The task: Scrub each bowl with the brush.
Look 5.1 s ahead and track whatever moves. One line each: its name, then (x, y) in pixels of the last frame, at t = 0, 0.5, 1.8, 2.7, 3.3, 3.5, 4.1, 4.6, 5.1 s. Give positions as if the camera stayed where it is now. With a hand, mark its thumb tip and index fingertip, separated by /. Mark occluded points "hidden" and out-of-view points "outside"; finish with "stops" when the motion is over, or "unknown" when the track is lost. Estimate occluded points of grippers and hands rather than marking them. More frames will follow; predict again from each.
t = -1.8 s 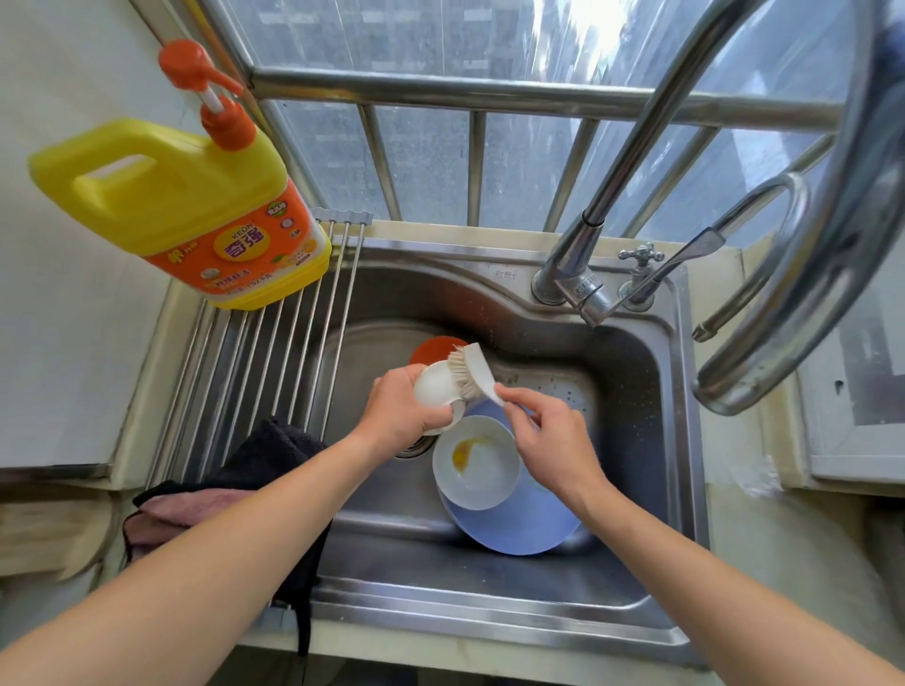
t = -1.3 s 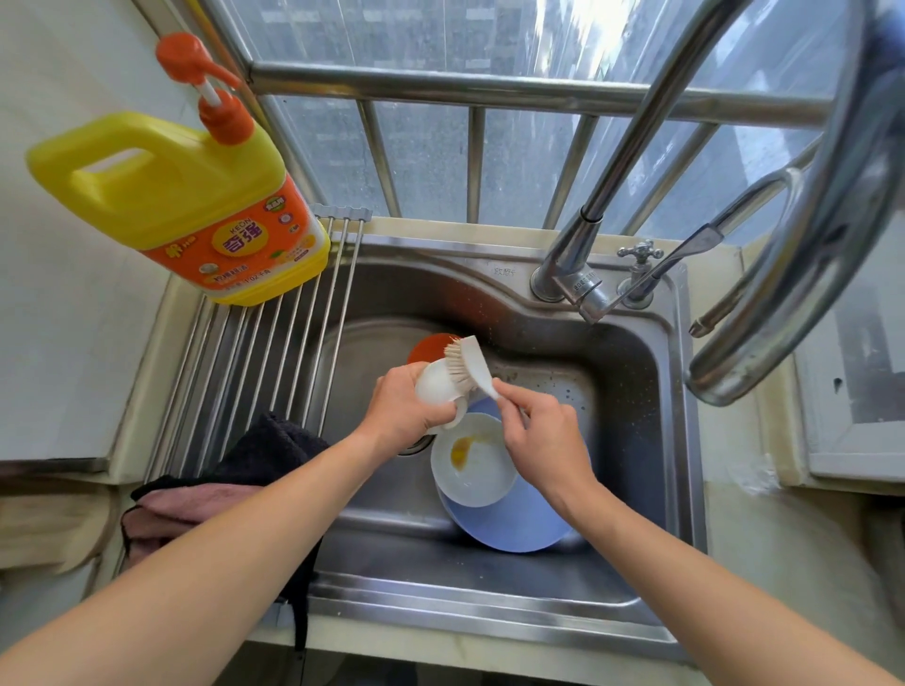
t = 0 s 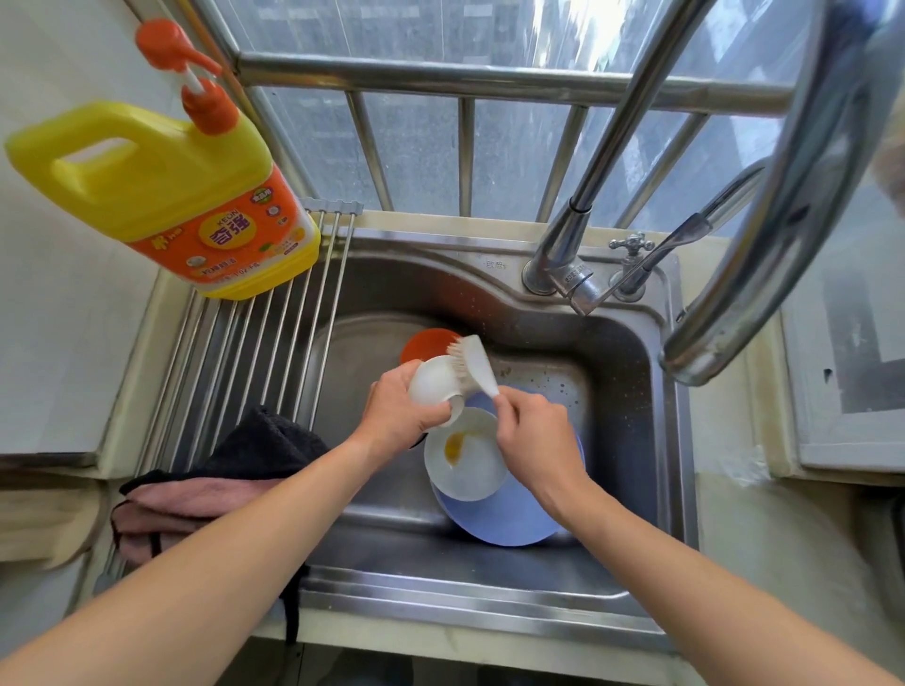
small white bowl: (437, 388) (449, 376) (437, 379) (456, 406) (440, 371) (427, 370) (439, 372) (432, 370) (429, 373)
white dish brush: (484, 378) (444, 393) (485, 377) (495, 369) (441, 380) (473, 370) (444, 388) (479, 369) (452, 376)
left hand: (457, 406)/(446, 379) (459, 412)/(446, 371) (452, 401)/(444, 363) (464, 424)/(461, 384) (447, 400)/(434, 377) (440, 395)/(428, 374) (448, 404)/(435, 380) (448, 392)/(434, 368) (455, 401)/(442, 377)
right hand: (499, 398)/(490, 423) (475, 411)/(455, 399) (502, 399)/(486, 412) (499, 381)/(483, 390) (471, 395)/(458, 385) (494, 394)/(481, 419) (468, 408)/(459, 416) (499, 387)/(494, 422) (476, 398)/(468, 421)

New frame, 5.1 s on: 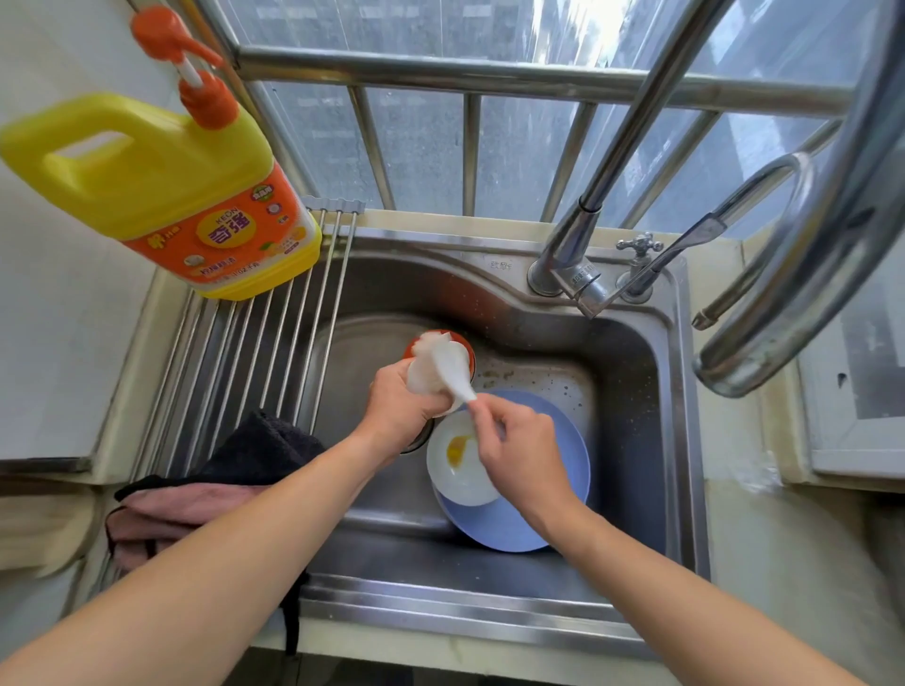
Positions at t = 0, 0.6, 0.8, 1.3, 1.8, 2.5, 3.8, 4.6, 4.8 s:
small white bowl: (433, 376) (431, 379) (446, 373) (452, 389) (455, 394) (428, 395) (442, 368) (443, 382) (451, 403)
white dish brush: (457, 379) (469, 369) (430, 393) (499, 351) (482, 336) (463, 379) (450, 382) (500, 357) (491, 360)
left hand: (460, 405)/(446, 380) (457, 403)/(444, 375) (458, 406)/(443, 376) (458, 409)/(465, 375) (465, 417)/(457, 389) (448, 410)/(440, 390) (454, 399)/(443, 371) (454, 402)/(445, 363) (458, 418)/(452, 380)
right hand: (481, 402)/(473, 425) (491, 395)/(478, 416) (461, 414)/(451, 426) (497, 373)/(480, 387) (503, 361)/(498, 361) (493, 398)/(500, 420) (480, 399)/(474, 422) (498, 372)/(491, 388) (487, 380)/(476, 394)

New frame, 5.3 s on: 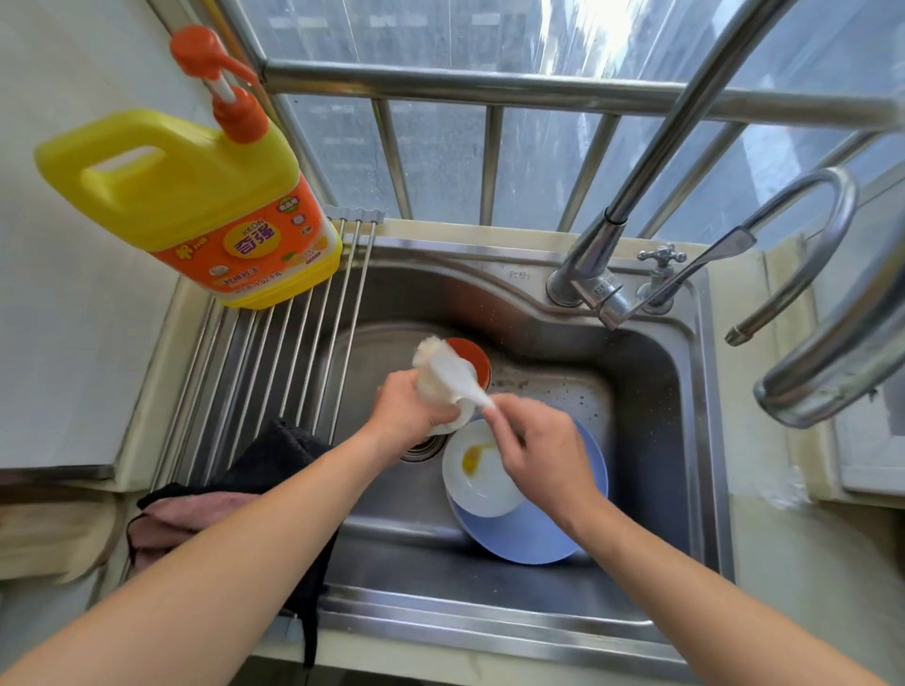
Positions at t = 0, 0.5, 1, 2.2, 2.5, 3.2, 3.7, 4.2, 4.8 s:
small white bowl: (451, 396) (444, 389) (461, 366) (452, 373) stops
white bowl with blue pattern: (484, 470) (484, 470) (484, 470) (492, 472) (496, 483) (500, 469) (492, 489) (493, 474) (501, 464)
white dish brush: (461, 383) (489, 386) (505, 405) (513, 465) (508, 472) (512, 455) (504, 489) (505, 474) (500, 477)
left hand: (462, 416)/(453, 392) (459, 416)/(449, 392) (466, 390)/(462, 374) (444, 482)/(440, 470) (440, 472)/(449, 464) (464, 465)/(446, 457) (470, 456)/(487, 429) (482, 432)/(485, 412) (462, 452)/(492, 413)
right hand: (492, 409)/(489, 416) (508, 413)/(495, 424) (526, 423)/(526, 446) (538, 478)/(553, 495) (533, 473)/(543, 486) (544, 472)/(546, 480) (533, 494)/(539, 501) (537, 482)/(542, 490) (527, 503)/(522, 499)

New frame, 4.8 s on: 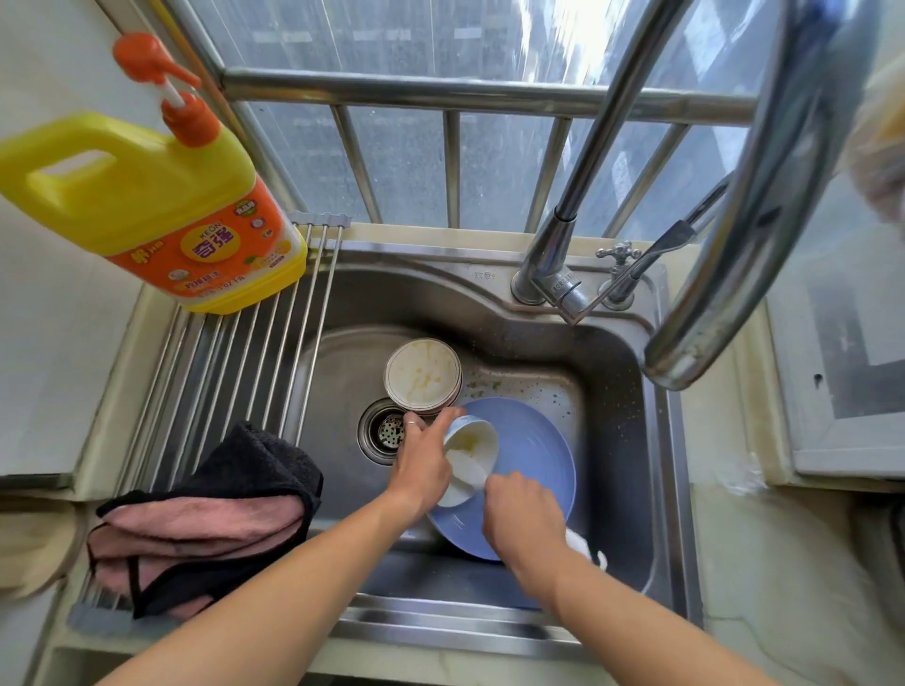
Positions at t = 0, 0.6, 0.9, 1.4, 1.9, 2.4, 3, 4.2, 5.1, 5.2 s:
white bowl with blue pattern: (465, 460) (484, 396) (481, 409) (445, 451) (456, 458) (450, 456) (455, 457) (455, 450) (456, 467) (453, 459)
white dish brush: (472, 475) (480, 447) (509, 440) (479, 450) (462, 484) (454, 480) (463, 473) (476, 461) stops
left hand: (435, 452)/(464, 412) (463, 423)/(490, 369) (445, 441)/(487, 386) (409, 454)/(430, 401) (422, 471)/(442, 408) (416, 474)/(439, 407) (424, 469)/(447, 408) (436, 443)/(431, 418) (425, 459)/(442, 431) (426, 455)/(439, 422)
right hand: (499, 500)/(495, 496) (498, 455)/(483, 471) (523, 485)/(525, 465) (522, 459)/(504, 441) (494, 482)/(510, 505) (477, 477)/(487, 501) (493, 483)/(503, 501) (506, 478)/(505, 487) (510, 479)/(509, 487) (514, 483)/(504, 482)

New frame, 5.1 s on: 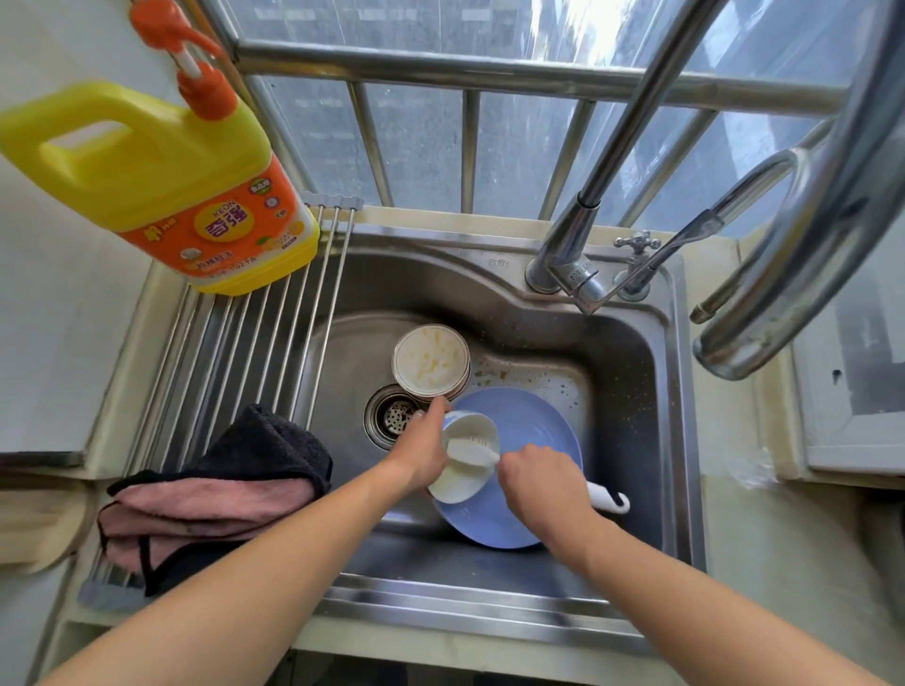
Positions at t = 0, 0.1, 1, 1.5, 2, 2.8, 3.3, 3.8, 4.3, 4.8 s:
white dish brush: (481, 454) (479, 453) (475, 454) (479, 459) (474, 468) (476, 462) (474, 470) (474, 478) (465, 478) (467, 475)
left hand: (433, 447)/(449, 420) (433, 443)/(447, 411) (430, 441)/(436, 415) (428, 448)/(441, 409) (436, 457)/(434, 432) (432, 450)/(431, 442) (434, 455)/(432, 447) (432, 452)/(433, 455) (427, 459)/(415, 421) (426, 446)/(432, 426)
right hand: (519, 469)/(517, 476) (522, 473)/(511, 472) (498, 464)/(517, 487) (519, 482)/(500, 460) (506, 486)/(502, 483) (526, 476)/(512, 472) (521, 479)/(514, 481) (518, 485)/(516, 489) (499, 483)/(497, 492) (499, 493)/(495, 490)

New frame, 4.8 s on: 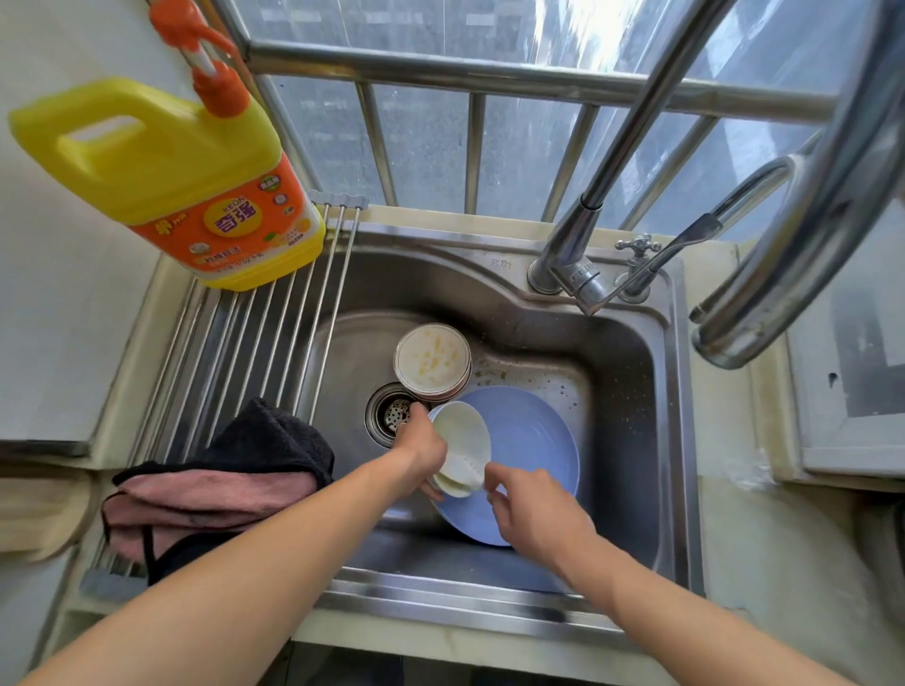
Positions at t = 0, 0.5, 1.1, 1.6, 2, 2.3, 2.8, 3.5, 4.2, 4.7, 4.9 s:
white dish brush: (467, 471) (469, 466) (452, 486) (466, 463) (485, 465) (482, 451) (503, 409) (469, 415) (500, 402) (484, 421) (517, 415)
left hand: (426, 443)/(432, 424) (427, 441)/(456, 409) (429, 439)/(455, 413) (425, 440)/(435, 404) (422, 472)/(436, 465) (418, 452)/(411, 472) (445, 439)/(454, 441) (436, 440)/(448, 431) (445, 481)/(459, 457) (479, 460)/(479, 450) (446, 455)/(455, 449)
right hand: (498, 490)/(494, 487) (503, 484)/(494, 480) (486, 494)/(482, 499) (507, 483)/(494, 473) (514, 464)/(511, 464) (521, 453)/(518, 460) (539, 429)/(525, 433) (511, 435)/(508, 446) (530, 423)/(524, 432) (531, 441)/(529, 450) (553, 438)/(547, 447)

